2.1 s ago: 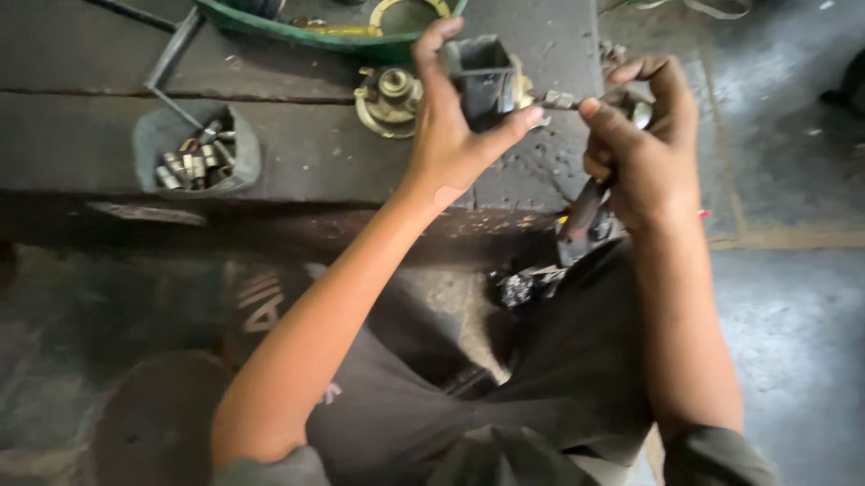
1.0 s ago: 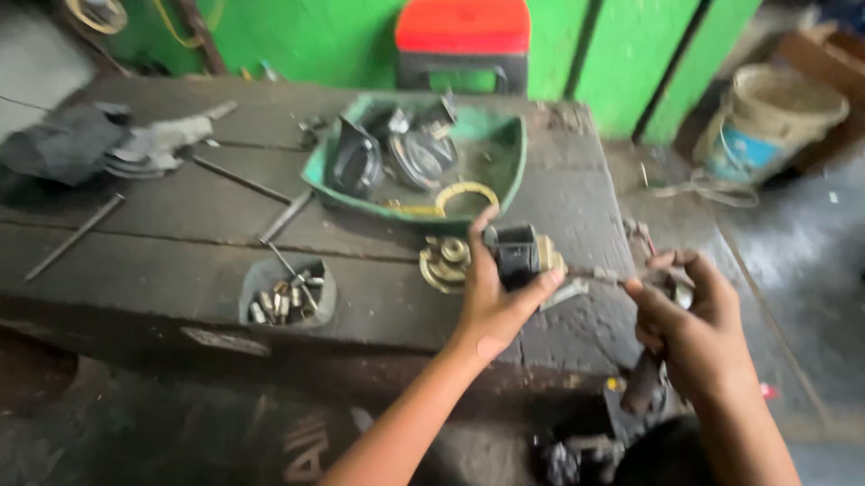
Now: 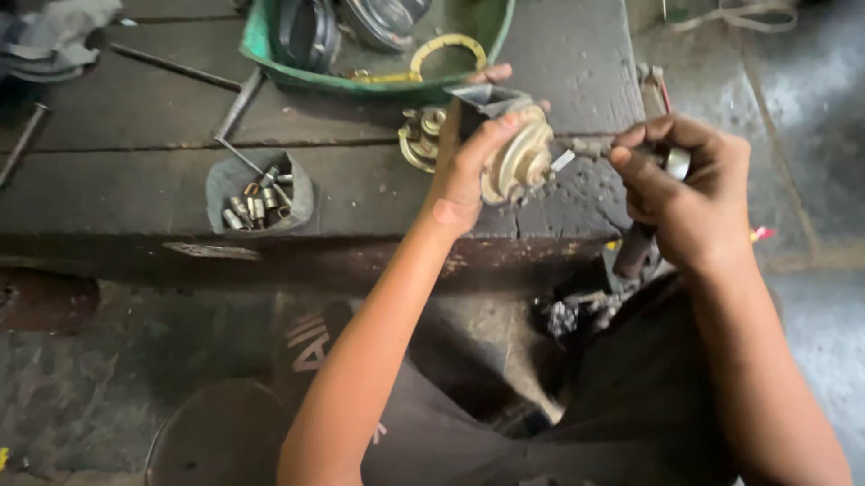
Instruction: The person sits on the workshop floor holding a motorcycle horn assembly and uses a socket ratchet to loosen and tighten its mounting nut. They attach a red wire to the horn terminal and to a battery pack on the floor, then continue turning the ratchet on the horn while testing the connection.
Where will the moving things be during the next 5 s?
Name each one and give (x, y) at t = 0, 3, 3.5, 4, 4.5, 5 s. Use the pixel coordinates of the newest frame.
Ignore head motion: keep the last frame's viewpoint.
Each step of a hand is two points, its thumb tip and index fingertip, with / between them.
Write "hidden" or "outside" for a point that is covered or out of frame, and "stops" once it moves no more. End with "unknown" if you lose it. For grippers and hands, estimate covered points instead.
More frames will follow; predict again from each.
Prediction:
black and brass horn assembly: (500, 142) (521, 198) (546, 235) (513, 237) (492, 197) (409, 169)
socket ratchet with red-grey handle: (660, 189) (799, 223) (790, 254) (767, 277) (737, 249) (740, 183)
left hand: (509, 119)/(506, 73) (561, 232)/(533, 183) (537, 208)/(535, 211) (580, 288)/(522, 166) (528, 252)/(486, 119) (435, 182)/(413, 48)
right hand: (621, 153)/(624, 149) (690, 216)/(748, 234) (736, 312)/(781, 315) (715, 271)/(761, 272) (684, 266)/(727, 272) (612, 200)/(667, 205)

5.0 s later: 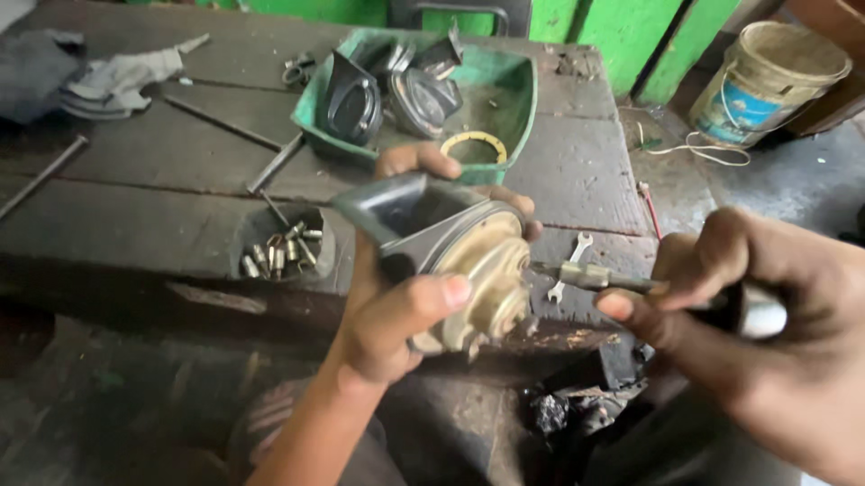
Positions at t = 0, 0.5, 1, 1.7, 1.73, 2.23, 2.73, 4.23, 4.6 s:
black and brass horn assembly: (439, 263) (427, 297) (446, 297) (504, 191) (503, 188) (518, 216) hidden (625, 196) (637, 234)
socket ratchet with red-grey handle: (730, 308) (675, 357) (692, 378) (568, 228) (566, 220) (535, 244) stops
red wire: (653, 213) (653, 213) (653, 213) (653, 213) (653, 213) (653, 213) (653, 213) (810, 237) outside
left hand: (465, 279)/(453, 161) (481, 340)/(444, 211) (494, 345)/(456, 228) (513, 169)/(508, 163) (508, 165)/(502, 161) (482, 194)/(480, 195) unknown
right hand: (623, 313)/(677, 325) (608, 348)/(645, 347) (612, 352)/(643, 361) (578, 285)/(575, 249) (573, 283)/(567, 245) (713, 279)/(730, 239) (715, 394)/(708, 352) (687, 264)/(693, 270) (791, 306)/(802, 311)

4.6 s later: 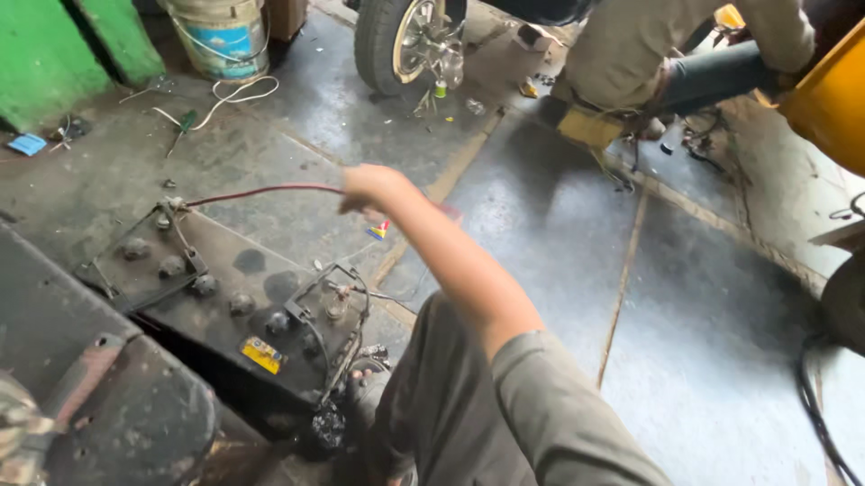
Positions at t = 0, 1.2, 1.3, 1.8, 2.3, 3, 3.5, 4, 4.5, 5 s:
black and brass horn assembly: (16, 432) (90, 389) (76, 397) (46, 387) (46, 389) (49, 394) outside outside outside (159, 264)
red wire: (324, 189) hidden (300, 463) (397, 321) (340, 350) (217, 397) outside (188, 451) (228, 383) (299, 401)
left hand: (62, 272)/outside (95, 381)/(10, 328) (58, 397)/outside outside/(25, 314) outside/(9, 315) outside outside outside outside (162, 233)/(93, 195)
right hand: (353, 207)/(364, 202) (346, 297)/(318, 271) (348, 339)/(334, 274) outside outside outside/(587, 438) outside/(536, 462) (518, 455)/(486, 408) outside (414, 359)/(380, 346)

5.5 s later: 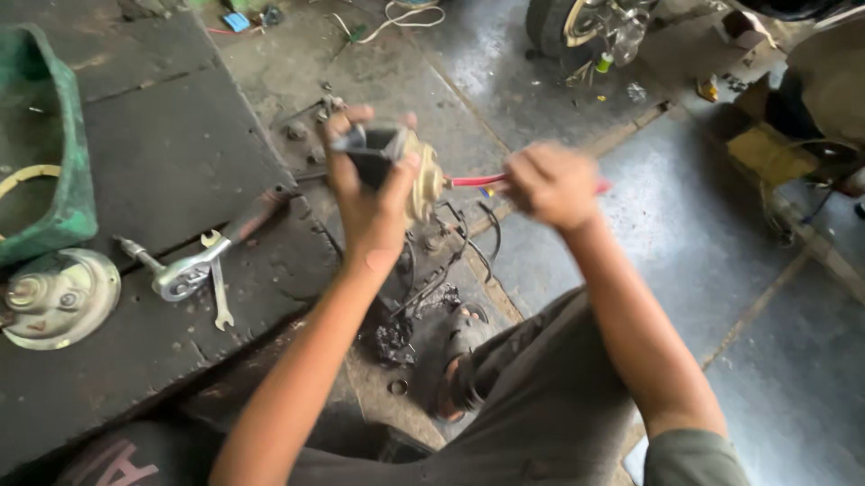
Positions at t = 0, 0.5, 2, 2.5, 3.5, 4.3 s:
black and brass horn assembly: (395, 169) (400, 202) (409, 202) stops
red wire: (487, 180) (490, 253) (496, 236) (494, 236) (489, 233) (481, 232)
left hand: (408, 164)/(368, 121) (403, 179)/(380, 160) (420, 197)/(389, 174) stops
right hand: (507, 178)/(523, 168) (477, 196)/(477, 193) (444, 258)/(458, 267) (442, 249)/(453, 258) (441, 247)/(453, 258) (439, 242)/(450, 251)

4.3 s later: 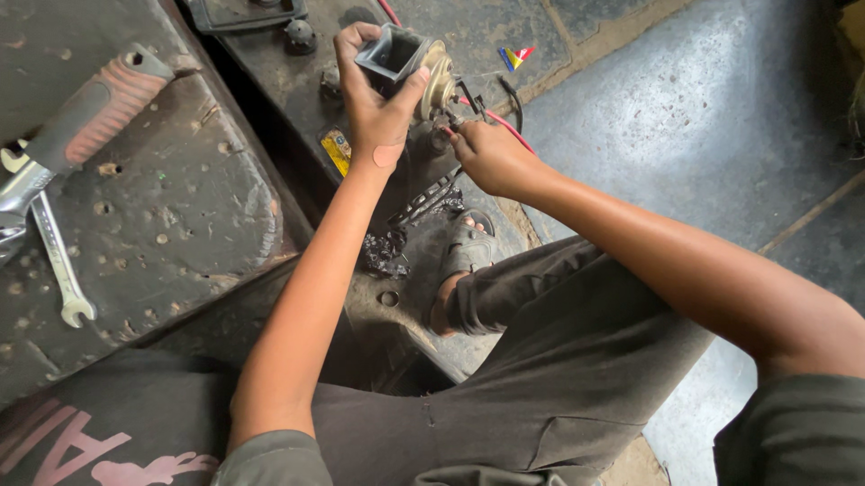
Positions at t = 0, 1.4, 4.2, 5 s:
red wire: (503, 124) (487, 114) (534, 203) (537, 200)

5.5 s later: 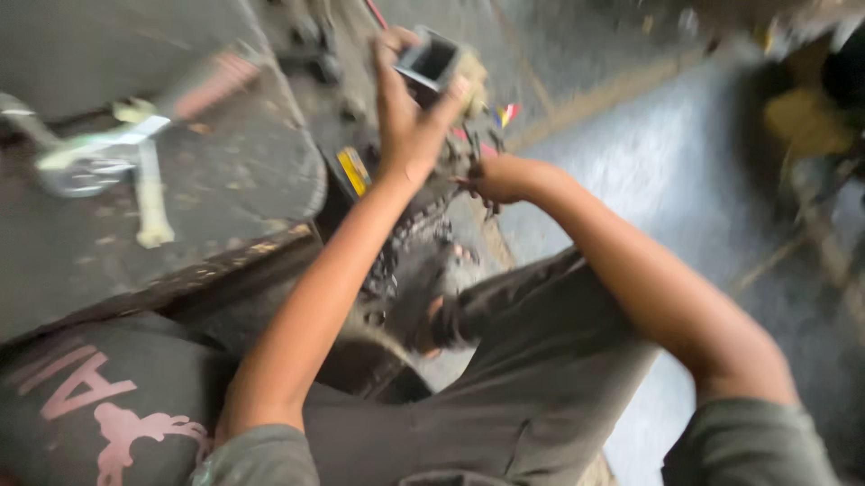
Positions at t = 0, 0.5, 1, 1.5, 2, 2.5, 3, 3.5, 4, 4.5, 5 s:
black and brass horn assembly: (443, 70) hidden outside outside outside outside outside outside outside outside outside
socket ratchet with red-grey handle: (146, 128) (170, 85) (200, 29) (344, 140) (397, 179) (415, 191) (398, 210) (398, 213) (387, 217) (381, 198) (345, 193)
red wire: (480, 149) (437, 120) (346, 58) stops
right hand: (459, 177)/(467, 187) (277, 126)/(245, 79) (68, 44)/(75, 26) (179, 197)/(218, 158) (274, 211)/(314, 196) (303, 218)/(347, 202) (283, 239)/(320, 230) (290, 250)/(328, 235) (287, 245)/(319, 239) (275, 225)/(311, 216) (246, 220)/(288, 208)

